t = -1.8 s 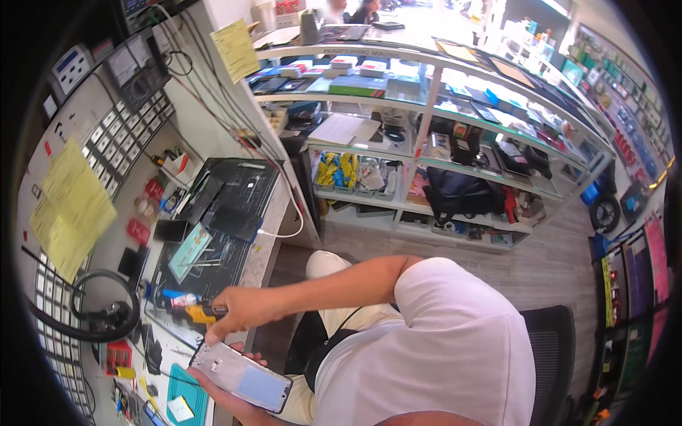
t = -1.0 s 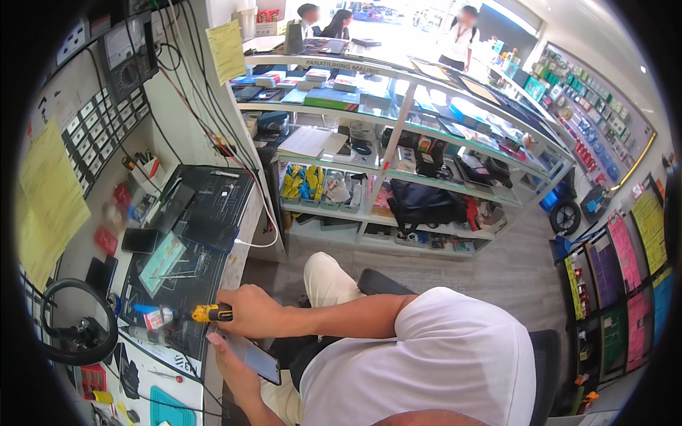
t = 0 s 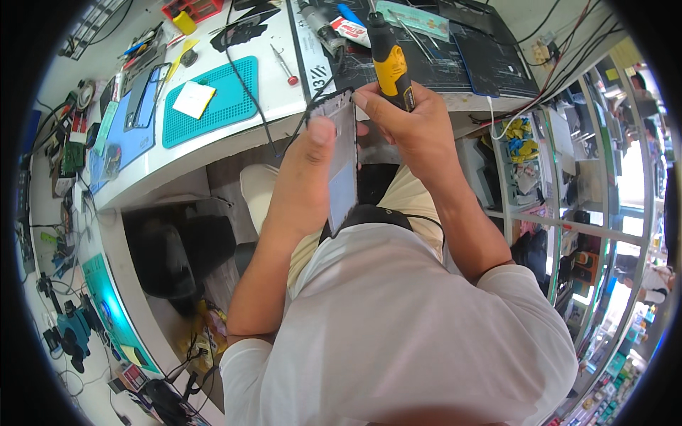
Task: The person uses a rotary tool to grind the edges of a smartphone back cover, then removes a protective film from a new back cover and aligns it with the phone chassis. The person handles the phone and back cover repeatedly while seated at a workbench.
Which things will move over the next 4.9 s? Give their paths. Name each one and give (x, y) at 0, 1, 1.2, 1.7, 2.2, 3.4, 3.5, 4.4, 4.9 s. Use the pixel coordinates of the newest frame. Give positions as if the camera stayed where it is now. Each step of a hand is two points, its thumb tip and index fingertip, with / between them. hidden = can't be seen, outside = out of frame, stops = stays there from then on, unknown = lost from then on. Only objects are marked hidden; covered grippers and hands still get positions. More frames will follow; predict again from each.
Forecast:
silver phone chassis with blue patch: (341, 160) (361, 152) (384, 122) (399, 118) (396, 157) (388, 150) (403, 150) (432, 163) (391, 146)
yellow and black rotary tool: (391, 70) (404, 78) (429, 76) (436, 91) (466, 88) (436, 80) (441, 80) (524, 124) (481, 129)
left hand: (304, 113)/(355, 115) (339, 113)/(373, 117) (397, 131)/(395, 121) (427, 135)/(399, 129) (366, 91)/(422, 119) (394, 113)/(393, 118) (416, 116)/(403, 98) (403, 85)/(462, 147) (369, 82)/(410, 129)
right hand: (361, 99)/(360, 100) (377, 94)/(377, 97) (400, 96)/(398, 100) (413, 100)/(424, 111) (428, 105)/(427, 106) (422, 91)/(423, 90) (431, 96)/(434, 104) (490, 125)/(481, 126) (464, 142)/(457, 134)

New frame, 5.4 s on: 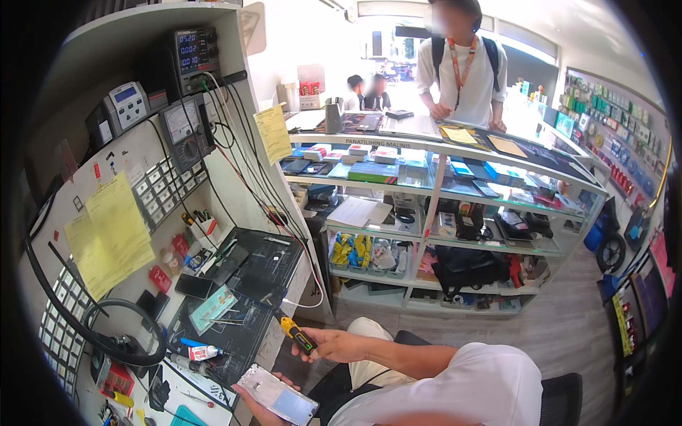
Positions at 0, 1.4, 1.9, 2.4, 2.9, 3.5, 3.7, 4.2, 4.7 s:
silver phone chassis with blue patch: (277, 395) (273, 401) (282, 396) (291, 398) (285, 390) (311, 364) (325, 370) (317, 376) (273, 409)
yellow and black rotary tool: (295, 333) (341, 326) (324, 342) (300, 347) (299, 337) (350, 326) (364, 333) (393, 339) (351, 329)
left hand: (229, 386)/(272, 378) (229, 390)/(268, 378) (231, 381)/(284, 378) (243, 376)/(290, 362) (254, 370)/(295, 365) (335, 375)/(296, 351) (353, 378)/(306, 346) (343, 385)/(304, 348) (310, 415)/(246, 369)
right hand: (314, 358)/(288, 335) (328, 335)/(335, 344) (313, 353)/(309, 356) (288, 362)/(285, 365) (292, 352)/(293, 358) (328, 336)/(328, 341) (346, 339)/(344, 344) (381, 340)/(372, 351) (365, 362)/(341, 321)

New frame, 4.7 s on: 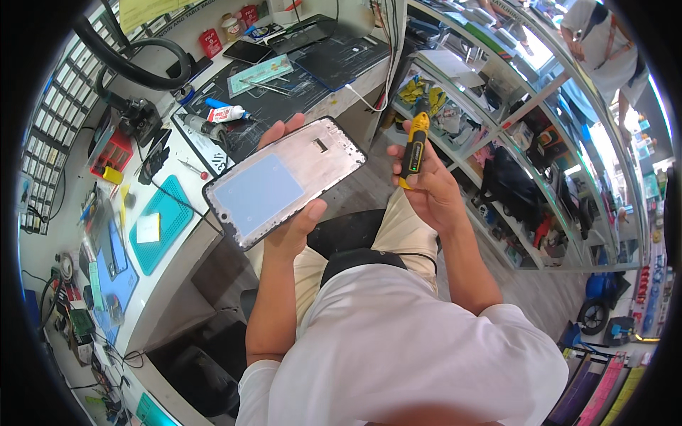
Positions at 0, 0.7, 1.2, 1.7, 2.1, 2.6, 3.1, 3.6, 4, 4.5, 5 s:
silver phone chassis with blue patch: (283, 181) (275, 210) (281, 215) (297, 221) (303, 234) (304, 236) (290, 233) (264, 233) (260, 229) (257, 228) (254, 207)
yellow and black rotary tool: (416, 141) (401, 157) (398, 161) (392, 178) (385, 185) (386, 183) (397, 179) (407, 148) (407, 143) (405, 138) (371, 142)
left hand: (329, 205)/(277, 119) (333, 241)/(266, 140) (343, 251)/(268, 156) (353, 236)/(281, 152) (340, 224)/(272, 149) (287, 219)/(267, 141) (326, 278)/(247, 149) (316, 288)/(235, 139) (307, 295)/(236, 138) (306, 291)/(235, 137) (284, 251)/(222, 140)
right hand: (412, 184)/(406, 128) (389, 169)/(394, 158) (386, 173)/(390, 160) (377, 194)/(383, 192) (371, 201)/(377, 202) (371, 199)/(377, 199) (377, 191)/(384, 183) (391, 155)/(395, 136) (387, 136)/(402, 128) (384, 133)/(399, 124) (380, 144)/(384, 128)

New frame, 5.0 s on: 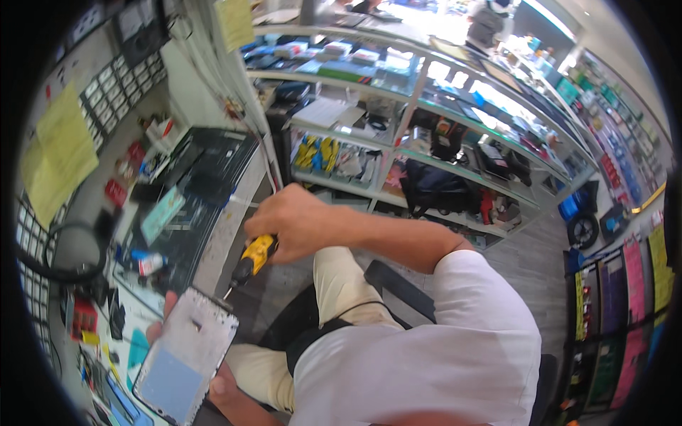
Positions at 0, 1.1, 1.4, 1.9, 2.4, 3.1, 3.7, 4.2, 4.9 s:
silver phone chassis with blue patch: (186, 357) (199, 321) (193, 323) (198, 317) (213, 308) (218, 255) (223, 244) (226, 247) (222, 242)
yellow and black rotary tool: (255, 257) (308, 246) (301, 256) (306, 260) (287, 257) (295, 256) (289, 289) (287, 282) (284, 276)
left hand: (217, 381)/(147, 314) (218, 341)/(175, 281) (210, 350)/(171, 281) (219, 341)/(179, 268) (236, 336)/(197, 254) (164, 256)/(209, 223) (172, 237)/(219, 214) (175, 240)/(221, 217) (181, 229)/(221, 210)
right hand: (264, 254)/(259, 240) (318, 279)/(300, 239) (313, 287)/(293, 248) (292, 268)/(296, 283) (273, 275)/(270, 285) (295, 299)/(274, 244) (287, 314)/(279, 285) (281, 307)/(276, 279) (282, 298)/(276, 271)

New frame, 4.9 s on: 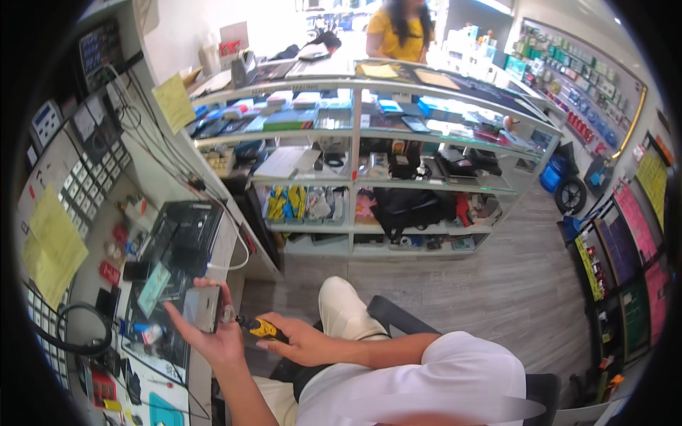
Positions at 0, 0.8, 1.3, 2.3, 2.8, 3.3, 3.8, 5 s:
silver phone chassis with blue patch: (202, 308) (219, 289) (240, 278) (249, 273) (244, 300) (242, 318) (235, 316) (219, 315)
yellow and black rotary tool: (261, 328) (275, 322) (290, 316) (305, 306) (309, 288) (294, 302) (277, 304) (287, 342)
left hand: (166, 301)/(196, 281) (178, 288)/(214, 263) (196, 271)/(236, 253) (212, 259)/(248, 246) (206, 284)/(248, 268) (211, 303)/(249, 287) (211, 306)/(223, 296) (199, 297)/(214, 290)
right hand: (263, 348)/(254, 325) (274, 342)/(268, 319) (286, 337)/(281, 311) (296, 322)/(297, 297) (292, 301)/(288, 301) (276, 316)/(277, 320) (263, 323)/(267, 321) (283, 353)/(284, 343)

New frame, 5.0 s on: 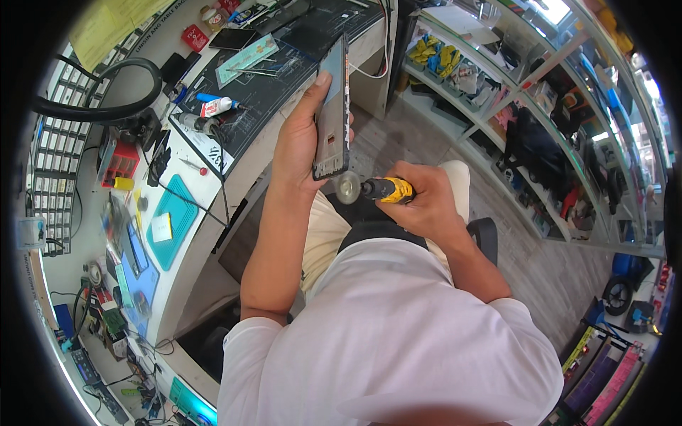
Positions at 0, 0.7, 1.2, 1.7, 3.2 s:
silver phone chassis with blue patch: (332, 112) (337, 116) (342, 126) (339, 134) (341, 136)
yellow and black rotary tool: (392, 190) (405, 173) (412, 161) (408, 167) (412, 169)
left hand: (321, 77)/(344, 80) (324, 79)/(347, 87) (327, 80)/(351, 91) (327, 91)/(352, 92) (324, 90)/(350, 91)
right hand: (379, 200)/(387, 189) (388, 186)/(398, 174) (394, 172)/(404, 164) (391, 179)/(401, 167) (393, 178)/(403, 166)

